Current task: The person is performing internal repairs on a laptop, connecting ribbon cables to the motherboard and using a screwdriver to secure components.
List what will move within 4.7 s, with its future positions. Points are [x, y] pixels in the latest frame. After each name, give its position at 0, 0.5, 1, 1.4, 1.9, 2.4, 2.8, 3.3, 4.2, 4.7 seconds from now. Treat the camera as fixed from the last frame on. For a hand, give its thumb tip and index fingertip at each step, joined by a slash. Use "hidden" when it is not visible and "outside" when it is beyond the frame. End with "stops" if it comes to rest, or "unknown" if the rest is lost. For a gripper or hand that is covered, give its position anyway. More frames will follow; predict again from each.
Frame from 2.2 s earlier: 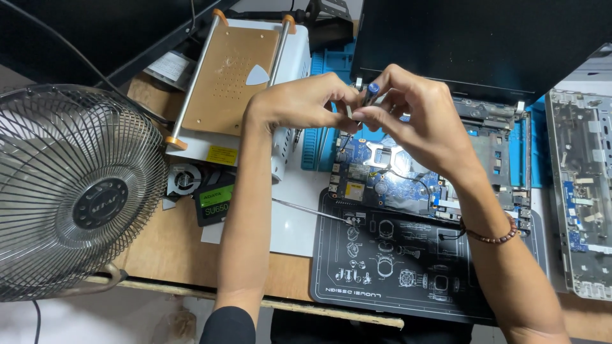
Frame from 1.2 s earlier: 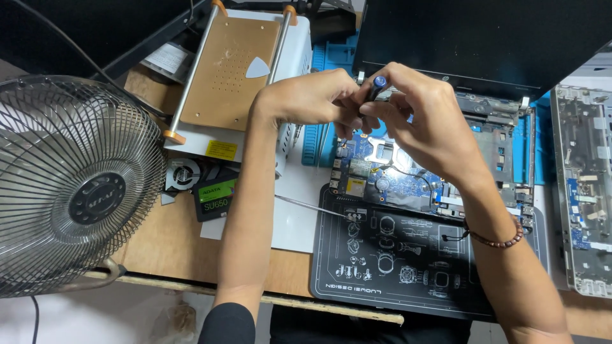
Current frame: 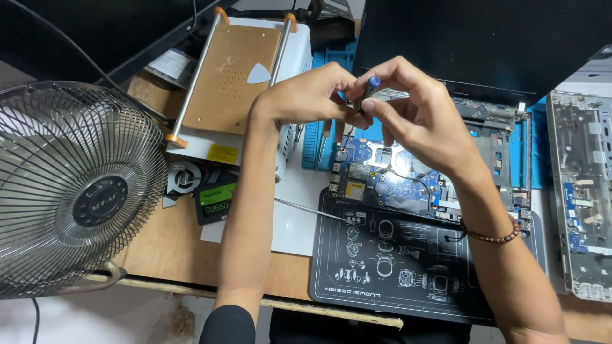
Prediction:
blue-capped black screwdriver: [367, 94] [371, 94] [372, 97] [372, 98] [372, 98] [372, 97] [415, 74] [438, 61] [429, 68] [429, 68]
left hand: [365, 127]/[365, 127] [373, 131]/[364, 123] [372, 136]/[361, 126] [373, 140]/[358, 126] [373, 139]/[354, 124] [371, 142]/[362, 125] [354, 133]/[355, 124] [364, 124]/[357, 124] [404, 86]/[411, 86] [407, 90]/[410, 88]
right hand: [362, 104]/[360, 89] [358, 110]/[359, 95] [356, 112]/[356, 108] [356, 115]/[355, 106] [361, 114]/[358, 104] [364, 113]/[361, 95] [420, 61]/[432, 45] [454, 40]/[470, 28] [437, 41]/[461, 34] [437, 38]/[464, 35]

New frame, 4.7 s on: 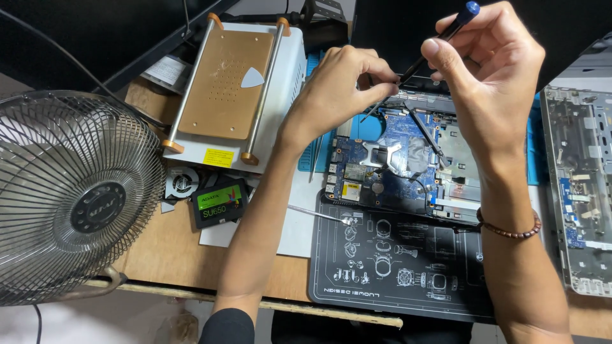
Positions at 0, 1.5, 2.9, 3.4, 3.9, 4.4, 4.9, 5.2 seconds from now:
blue-capped black screwdriver: [416, 67] [466, 122] [410, 103] [415, 86] [416, 80] [419, 90] [422, 100] [422, 99]
black tweezers: [426, 133] [437, 144] [378, 140] hidden hidden hidden hidden hidden
left hand: [396, 89]/[400, 87] [392, 91]/[382, 78] [385, 76]/[387, 73] [326, 79]/[337, 83] [304, 92]/[319, 95] [317, 98]/[326, 101] stops
right hand: [422, 37]/[448, 34] [412, 129]/[438, 131] [378, 112]/[400, 127] [399, 78]/[392, 93] [407, 80]/[411, 81] [402, 86]/[412, 82] [407, 84]/[427, 85] [409, 81]/[431, 82]

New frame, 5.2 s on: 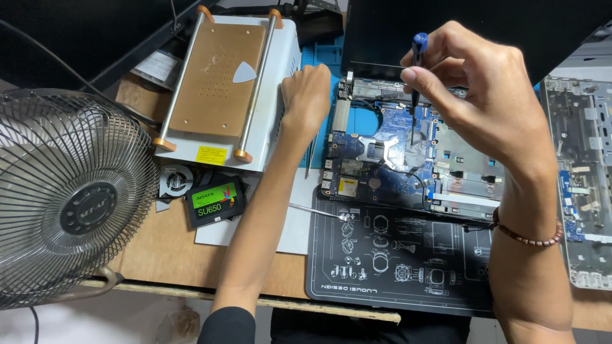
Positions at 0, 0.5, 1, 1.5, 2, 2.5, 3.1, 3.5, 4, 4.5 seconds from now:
blue-capped black screwdriver: [416, 92] [416, 87] [420, 89] [421, 88] [423, 90] [436, 94] outside outside outside outside
left hand: [312, 93]/[322, 95] [340, 90]/[332, 95] [351, 92]/[336, 95] [353, 91]/[338, 94] [354, 91]/[344, 94] [367, 95]/[355, 97] [487, 195]/[488, 187] [492, 229]/[519, 221] [490, 231]/[513, 224] [484, 229]/[514, 221]
right hand: [402, 74]/[426, 75] [406, 70]/[414, 60] [410, 69]/[426, 64] [410, 71]/[421, 61] [413, 69]/[426, 63] [429, 81]/[452, 83] outside outside outside outside

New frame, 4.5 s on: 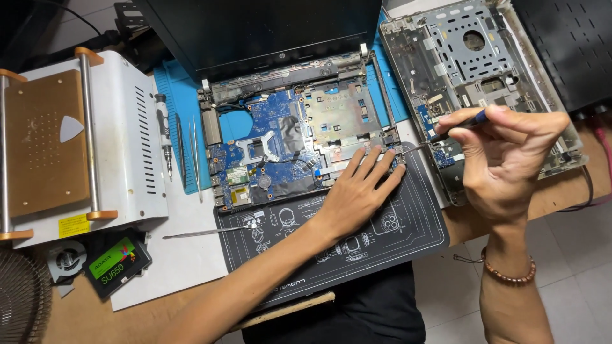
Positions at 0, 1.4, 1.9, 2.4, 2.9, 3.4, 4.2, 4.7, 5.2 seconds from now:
blue-capped black screwdriver: [447, 134] [441, 135] [440, 137] [459, 128] [466, 127] [422, 144] [414, 153] [401, 153] [398, 149]
white ribbon cable with blue end: [335, 168] [335, 168] [335, 168] [335, 168] [335, 168] [335, 168] [335, 168] [358, 163] [357, 164]
left hand: [382, 181]/[401, 165] [389, 181]/[391, 163] [381, 172]/[379, 160] [385, 173]/[378, 157] [381, 169]/[369, 166] [384, 175]/[371, 171] [378, 170]/[376, 154] [376, 172]/[378, 156] [375, 170]/[375, 148]
right hand: [457, 126]/[499, 118] [449, 121]/[506, 117] [439, 127]/[499, 112] [476, 119]/[524, 106] [490, 114]/[550, 90] [417, 136]/[473, 120] [404, 168]/[407, 145] [408, 151]/[409, 141] [401, 157]/[402, 135]

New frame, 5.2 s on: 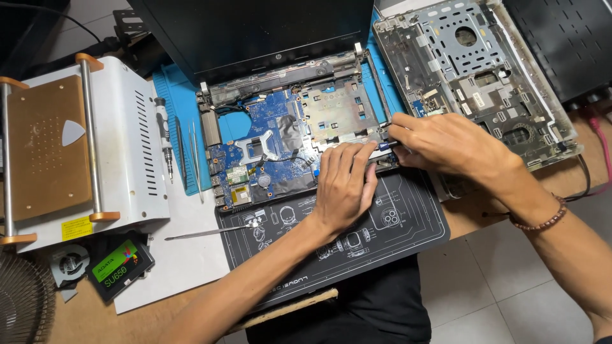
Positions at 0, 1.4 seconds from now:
blue-capped black screwdriver: [396, 144] [553, 88]
white ribbon cable with blue end: [356, 160] [414, 98]
left hand: [374, 165]/[373, 143] [486, 122]/[492, 107]
right hand: [398, 152]/[399, 130] [546, 101]/[540, 104]

